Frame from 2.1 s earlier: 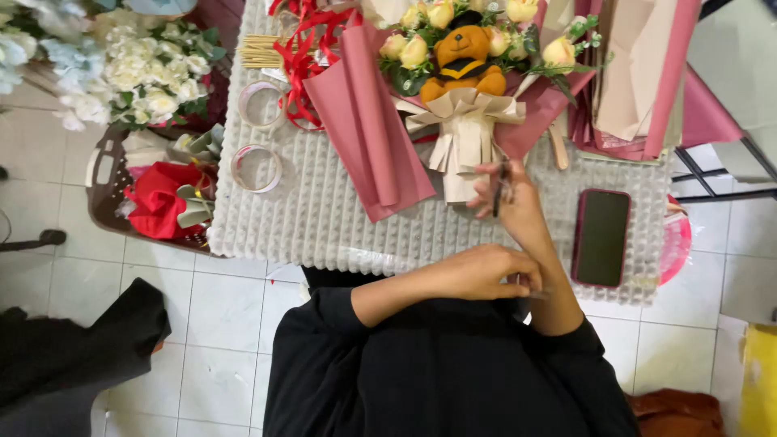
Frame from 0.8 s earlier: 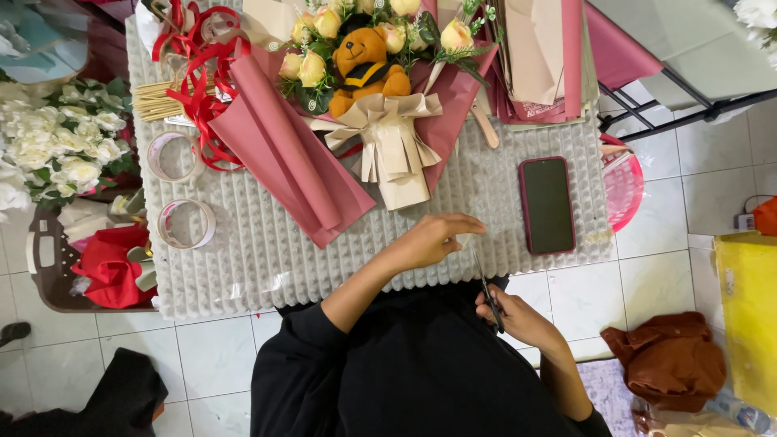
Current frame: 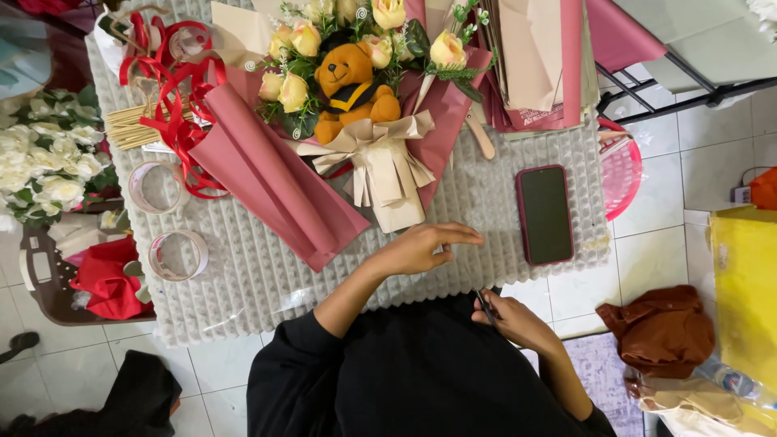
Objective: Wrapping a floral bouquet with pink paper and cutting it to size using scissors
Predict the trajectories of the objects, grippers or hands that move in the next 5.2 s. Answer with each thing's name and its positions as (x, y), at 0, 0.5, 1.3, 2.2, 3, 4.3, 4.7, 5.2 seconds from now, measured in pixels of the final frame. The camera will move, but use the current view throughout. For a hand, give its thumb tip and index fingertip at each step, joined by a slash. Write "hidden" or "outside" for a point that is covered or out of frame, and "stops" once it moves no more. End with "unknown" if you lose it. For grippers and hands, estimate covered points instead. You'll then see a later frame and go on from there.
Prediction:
black-handled scissors: (483, 303) (477, 290) (510, 272) (481, 296) (490, 294) (502, 233) stops
left hand: (450, 258)/(481, 243) (448, 255)/(480, 237) (447, 255)/(479, 233) (449, 264)/(478, 241) (451, 260)/(481, 225) (124, 235)/(75, 199) (131, 208)/(41, 195) (154, 201)/(97, 200)
right hand: (468, 315)/(481, 311) (463, 308)/(474, 307) (485, 293)/(487, 278) (467, 314)/(481, 310) (472, 298)/(481, 295) (463, 242)/(479, 235) stops

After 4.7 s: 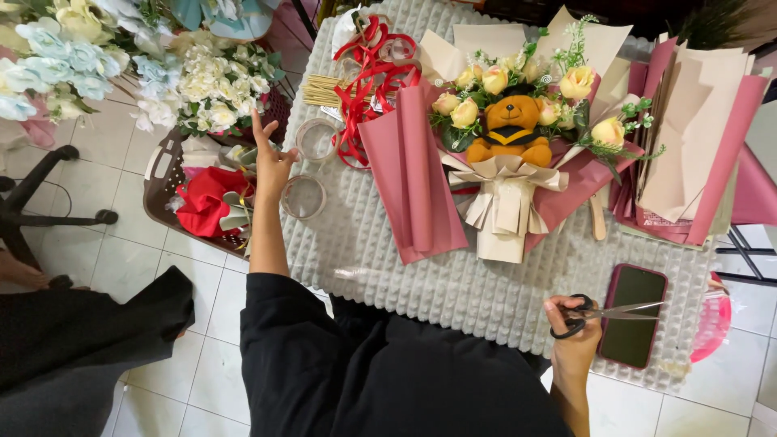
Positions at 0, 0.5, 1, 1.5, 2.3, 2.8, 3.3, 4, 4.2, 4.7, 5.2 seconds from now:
black-handled scissors: (595, 313) (595, 313) (594, 308) (606, 309) (528, 358) (521, 340) (536, 346) (562, 308) (562, 303) stops
strip of clear tape: hidden hidden hidden (531, 300) (513, 299) (518, 306) (514, 304) hidden hidden hidden hidden
left hand: (293, 148)/(251, 110) (304, 152)/(266, 133) (533, 307)/(550, 283) (526, 299)/(534, 299) (512, 286)/(541, 291) (512, 293)/(545, 298) (509, 291)/(560, 283) (487, 255)/(497, 226) (348, 182)/(341, 147) (280, 135)/(269, 103) (265, 148)/(274, 86)
right hand: (549, 305)/(570, 306) (550, 303)/(570, 303) (543, 300)/(565, 301) (566, 295)/(584, 299) (507, 362)/(522, 362) (504, 349)/(517, 352) (522, 347)/(528, 344) (515, 293)/(536, 297) (517, 292)/(539, 293) stops

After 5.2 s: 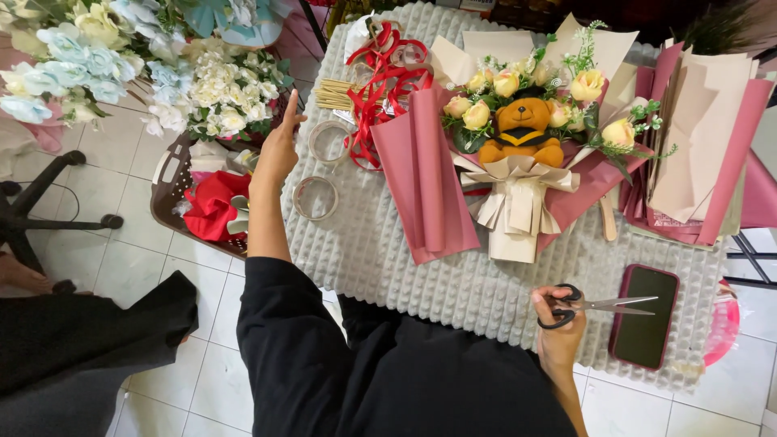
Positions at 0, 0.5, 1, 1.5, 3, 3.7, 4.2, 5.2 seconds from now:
black-handled scissors: (583, 305) (583, 303) (584, 300) (583, 299) (521, 329) (517, 329) (573, 318) (429, 180)
left hand: (282, 152)/(293, 92) (302, 133)/(305, 85) (310, 136)/(303, 88) (315, 117)/(292, 96) (508, 280)/(530, 280) (509, 279)/(535, 275) (513, 279)/(559, 257) (376, 276)/(366, 270)
right hand: (536, 296)/(556, 296) (538, 295)/(557, 294) (539, 293)/(557, 291) (537, 292)/(557, 292) (506, 341)/(517, 345) (502, 334)/(509, 343) (531, 321)/(551, 311) (405, 195)/(421, 184)

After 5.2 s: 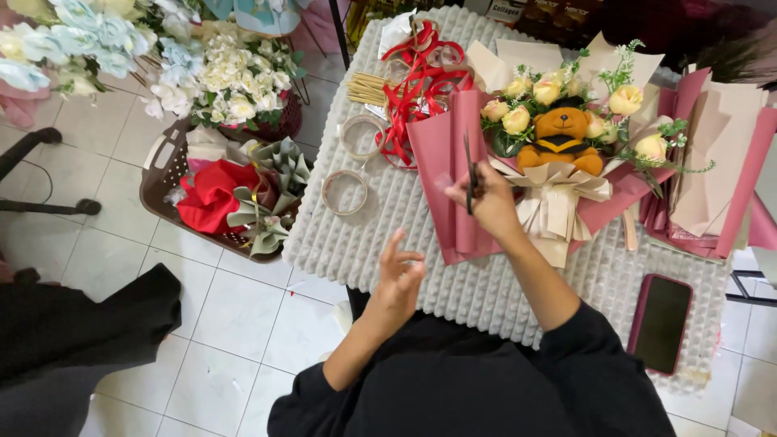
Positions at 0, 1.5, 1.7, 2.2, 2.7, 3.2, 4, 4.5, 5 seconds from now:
black-handled scissors: (470, 177) (533, 215) (556, 296) (547, 328) (525, 323) (525, 321) (575, 307) (520, 251) (442, 142)
strip of clear tape: hidden hidden hidden (559, 289) (564, 277) (570, 274) (521, 292) (518, 318) (514, 349)
left hand: (419, 270)/(423, 261) (471, 275)/(508, 260) (514, 275)/(562, 262) (552, 276)/(599, 269) (552, 271)/(601, 271) (574, 269)/(619, 271) (525, 289)/(522, 285) (513, 295)/(510, 288) (513, 341)/(508, 335)
right hand: (444, 191)/(460, 181) (514, 220)/(508, 212) (545, 304)/(538, 285) (533, 345)/(544, 340) (512, 332)/(513, 334) (514, 327)/(519, 340) (548, 317)/(569, 292) (492, 256)/(512, 238) (414, 147)/(435, 131)

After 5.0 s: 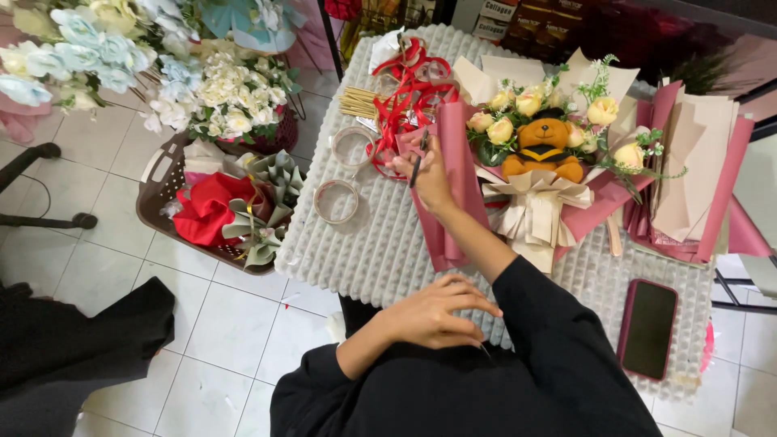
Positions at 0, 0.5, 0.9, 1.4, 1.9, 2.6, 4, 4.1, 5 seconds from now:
black-handled scissors: (420, 153) (397, 122) (381, 146) (378, 147) (371, 145) (373, 140) (513, 340) (506, 338) (506, 335)
strip of clear tape: (486, 351) (475, 341) (475, 331) (476, 331) (480, 336) (486, 343) hidden hidden (501, 289)
left hand: (485, 342)/(480, 337) (469, 334)/(468, 330) (468, 322)/(468, 319) (469, 324)/(468, 320) (474, 328)/(474, 325) (479, 336)/(479, 332) (471, 276)/(507, 234) (476, 277)/(521, 242) (493, 281)/(515, 278)
right hand: (393, 157)/(413, 142) (379, 131)/(393, 119) (368, 154)/(387, 147) (371, 159)/(386, 148) (373, 157)/(381, 143) (375, 157)/(380, 145) (498, 352)/(509, 355) (491, 351)/(495, 348) (491, 347)/(500, 350)

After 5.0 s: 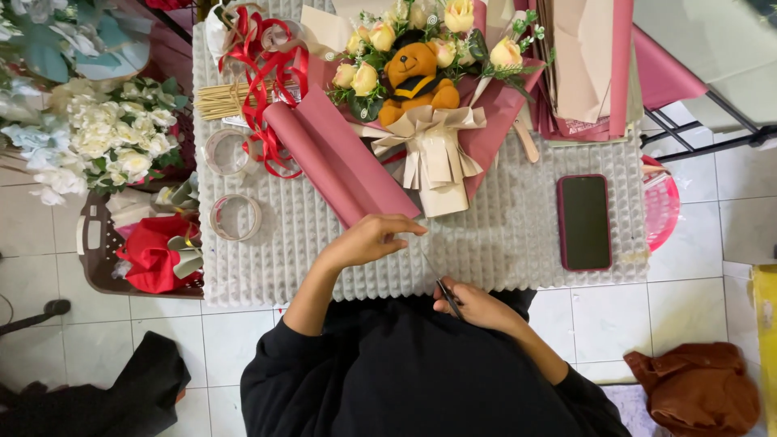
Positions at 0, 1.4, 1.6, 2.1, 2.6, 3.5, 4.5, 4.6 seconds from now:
black-handled scissors: (443, 289) (445, 278) (444, 278) (451, 281) (428, 204) (216, 112) (223, 117) (222, 117)
strip of clear tape: (415, 251) (406, 259) (405, 259) (400, 263) hidden hidden hidden hidden
left hand: (405, 246)/(424, 235) (404, 257)/(433, 232) (402, 257)/(432, 233) (395, 256)/(420, 210) (392, 269)/(380, 218) (358, 291)/(363, 262) (346, 273)/(350, 247) (346, 274)/(350, 247)
right hand: (429, 307)/(444, 303) (433, 295)/(448, 295) (432, 298)/(450, 297) (439, 305)/(454, 280) (392, 225)/(409, 210) (239, 126)/(230, 115) (237, 130)/(228, 109) (234, 128)/(227, 107)

